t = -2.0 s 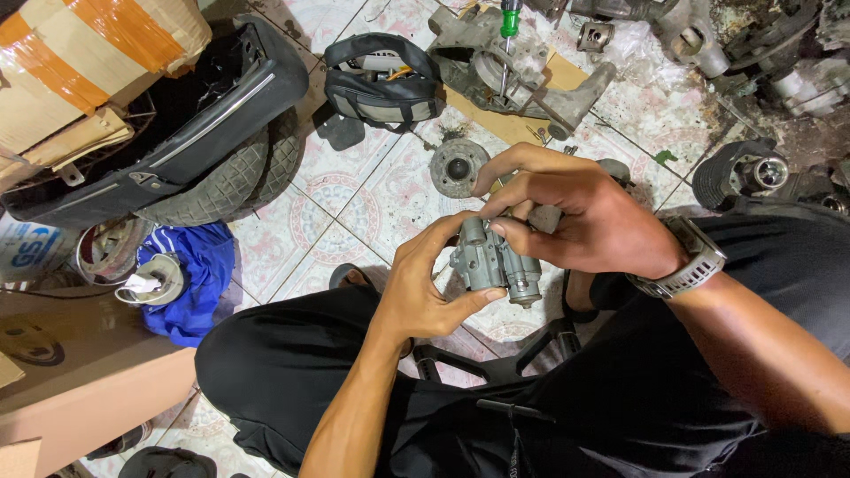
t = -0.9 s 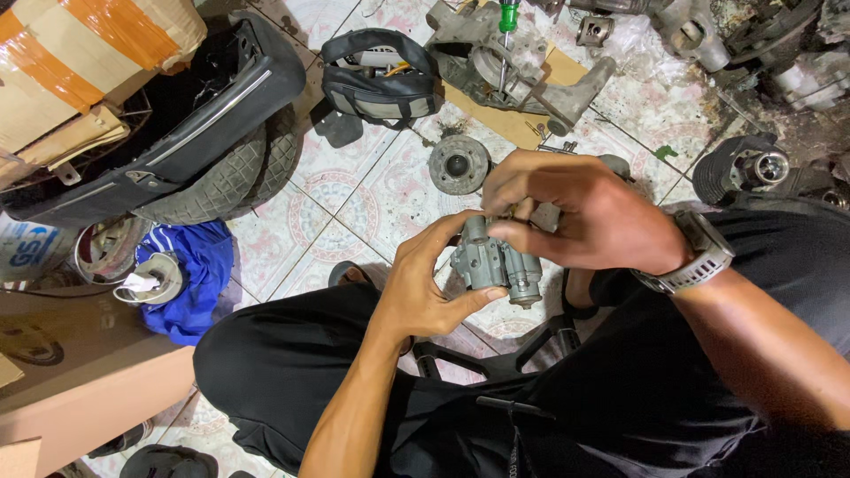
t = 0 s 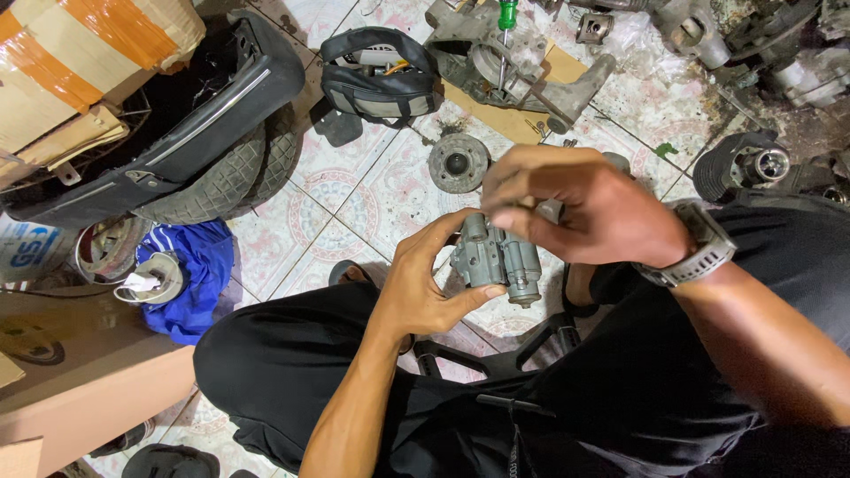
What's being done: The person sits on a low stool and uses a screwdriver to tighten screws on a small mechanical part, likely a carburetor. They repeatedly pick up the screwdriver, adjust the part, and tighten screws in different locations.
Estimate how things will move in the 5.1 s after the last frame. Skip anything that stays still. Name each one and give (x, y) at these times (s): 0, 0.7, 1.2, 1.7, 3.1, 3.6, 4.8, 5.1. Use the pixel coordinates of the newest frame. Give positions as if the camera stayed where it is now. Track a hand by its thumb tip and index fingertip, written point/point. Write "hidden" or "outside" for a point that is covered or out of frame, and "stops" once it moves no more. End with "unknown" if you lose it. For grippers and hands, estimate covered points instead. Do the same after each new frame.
grey metal carburetor: (495, 258) (495, 257) (494, 258) (496, 259) (430, 210) (428, 212) (475, 245) (475, 249)
yellow and black screwdriver: hidden hidden hidden hidden (513, 212) (524, 183) (627, 142) (614, 142)
left hand: (502, 291)/(474, 211) (501, 290)/(475, 212) (502, 291)/(480, 211) (501, 287)/(484, 221) (444, 237)/(404, 179) (443, 240)/(405, 185) (479, 272)/(463, 212) (479, 273)/(465, 220)
right hand: (499, 221)/(484, 211) (513, 220)/(482, 218) (512, 225)/(483, 210) (502, 252)/(495, 227) (516, 198)/(528, 188) (518, 202)/(538, 191) (571, 173)/(643, 116) (557, 171)/(633, 128)

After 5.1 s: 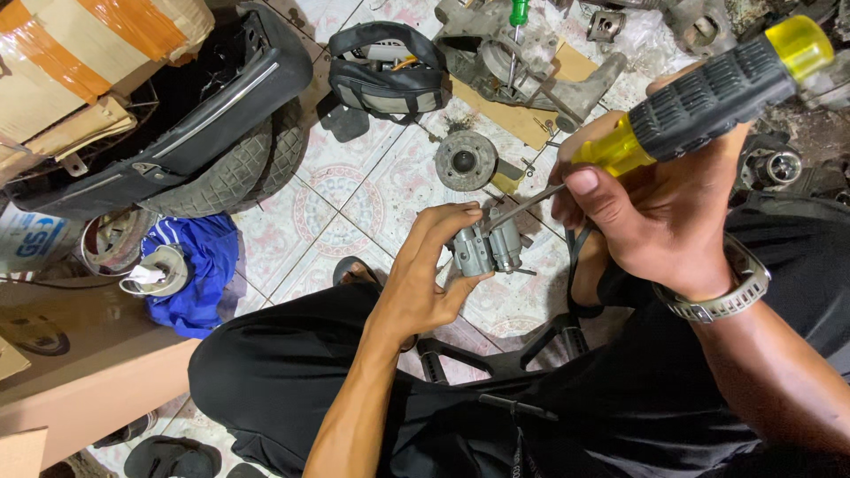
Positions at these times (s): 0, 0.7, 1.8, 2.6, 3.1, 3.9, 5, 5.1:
grey metal carburetor: (486, 247) (487, 252) (489, 253) (511, 268) (506, 261) (503, 259) (498, 253) (499, 253)
yellow and black screwdriver: (637, 139) (628, 132) (661, 97) (647, 95) (678, 90) (663, 126) (586, 147) (575, 147)
left hand: (490, 272)/(476, 217) (489, 275)/(484, 223) (487, 278)/(477, 217) (505, 300)/(493, 230) (504, 295)/(489, 224) (503, 291)/(485, 219) (499, 282)/(480, 214) (501, 284)/(481, 214)
right hand: (575, 169)/(658, 125) (568, 161)/(595, 136) (629, 84)/(657, 80) (606, 79)/(653, 78) (641, 69)/(676, 74) (635, 141)/(674, 83) (546, 197)/(526, 158) (548, 189)/(535, 187)

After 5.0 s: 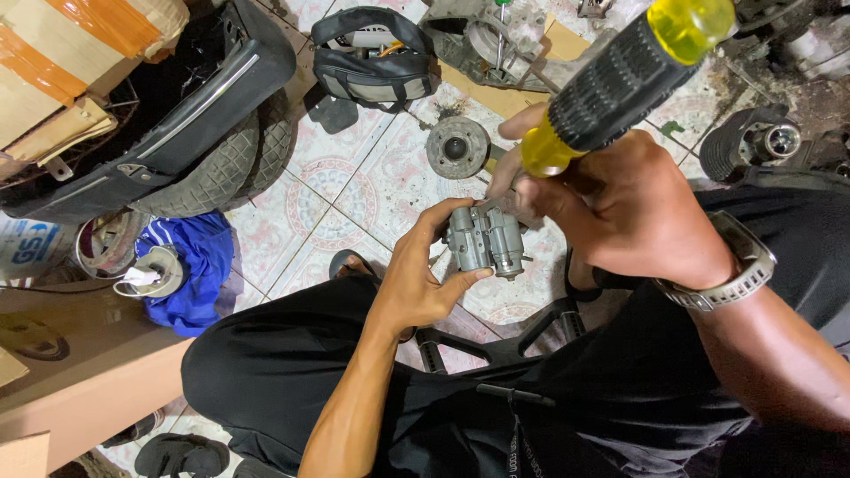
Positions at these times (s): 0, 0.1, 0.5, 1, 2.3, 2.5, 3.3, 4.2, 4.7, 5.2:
yellow and black screwdriver: (567, 129) (556, 130) (539, 139) (543, 142) (564, 138) stops
left hand: (488, 272)/(466, 203) (489, 274)/(467, 203) (492, 274)/(472, 203) (494, 274)/(475, 204) (498, 275)/(484, 209) stops
right hand: (528, 183)/(506, 143) (530, 175)/(518, 173) (520, 176)/(506, 189) (500, 180)/(503, 197) (518, 201)/(533, 153) (542, 163)/(532, 137) (534, 179)/(538, 111) (518, 188)/(525, 162) (529, 182)/(532, 152) (533, 176)/(531, 144)

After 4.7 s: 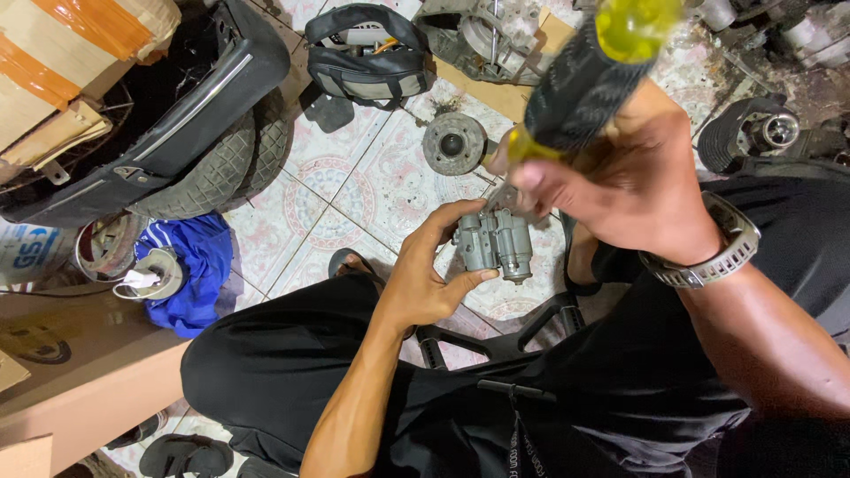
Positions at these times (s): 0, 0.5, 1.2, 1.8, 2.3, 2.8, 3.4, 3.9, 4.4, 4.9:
grey metal carburetor: (494, 244) (493, 243) (492, 243) (493, 242) (494, 242) (492, 243) (494, 241) (491, 238) (478, 220) (459, 203)
yellow and black screwdriver: (549, 126) (549, 125) (553, 132) (552, 134) (551, 142) (541, 133) (538, 146) (538, 160) (657, 65) (529, 152)
left hand: (494, 271)/(479, 205) (491, 272)/(478, 203) (493, 270)/(478, 204) (492, 269)/(479, 203) (494, 269)/(479, 203) (492, 270)/(479, 204) (495, 272)/(473, 198) (490, 267)/(468, 201) (471, 246)/(447, 180) (439, 214)/(423, 169)
right hand: (519, 175)/(522, 145) (523, 170)/(521, 137) (519, 179)/(514, 118) (541, 168)/(515, 116) (505, 196)/(525, 145) (508, 183)/(519, 121) (512, 191)/(521, 148) (519, 189)/(520, 172) (669, 65)/(632, 48) (491, 217)/(477, 149)

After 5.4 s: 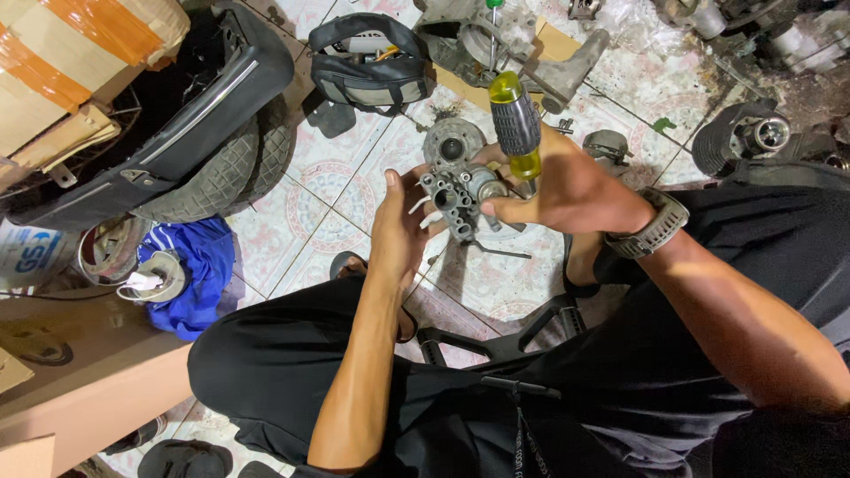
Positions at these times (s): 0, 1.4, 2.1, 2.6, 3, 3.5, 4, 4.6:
grey metal carburetor: (466, 198) (409, 178) (411, 186) (412, 178) (412, 176) (421, 176) (417, 173) (408, 172)
yellow and black screwdriver: (522, 153) (538, 154) (540, 156) (539, 149) (589, 149) (571, 156) (530, 185) (533, 181)
left hand: (389, 173)/(430, 164) (375, 164)/(402, 163) (378, 170)/(405, 171) (378, 158)/(408, 166) (382, 161)/(411, 160) (387, 156)/(415, 162) (385, 152)/(409, 160) (373, 154)/(405, 161)
right hand: (482, 209)/(490, 151) (523, 158)/(526, 146) (524, 162)/(527, 142) (524, 149)/(517, 143) (570, 146)/(575, 142) (557, 150)/(566, 148) (518, 178)/(540, 162) (529, 162)/(535, 145)

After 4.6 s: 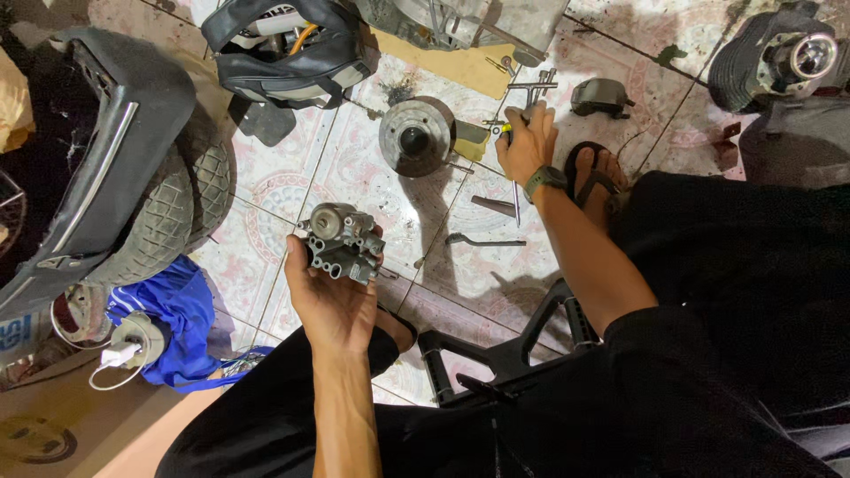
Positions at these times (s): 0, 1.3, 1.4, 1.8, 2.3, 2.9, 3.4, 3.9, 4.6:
grey metal carburetor: (341, 242) (351, 237) (351, 238) (353, 240) (350, 243) (351, 240) (351, 238) (355, 238) (362, 240)
left hand: (289, 238)/(336, 225) (307, 235)/(344, 213) (308, 235)/(344, 213) (309, 237)/(346, 216) (305, 237)/(343, 220) (309, 234)/(346, 217) (307, 235)/(346, 215) (306, 224)/(347, 216) (307, 233)/(354, 220)
right hand: (505, 140)/(508, 117) (539, 107)/(510, 85) (537, 107)/(510, 81) (510, 93)/(525, 79) (491, 106)/(510, 96) (496, 106)/(509, 98) (500, 125)/(508, 114) (503, 110)/(509, 109) (498, 124)/(499, 125)

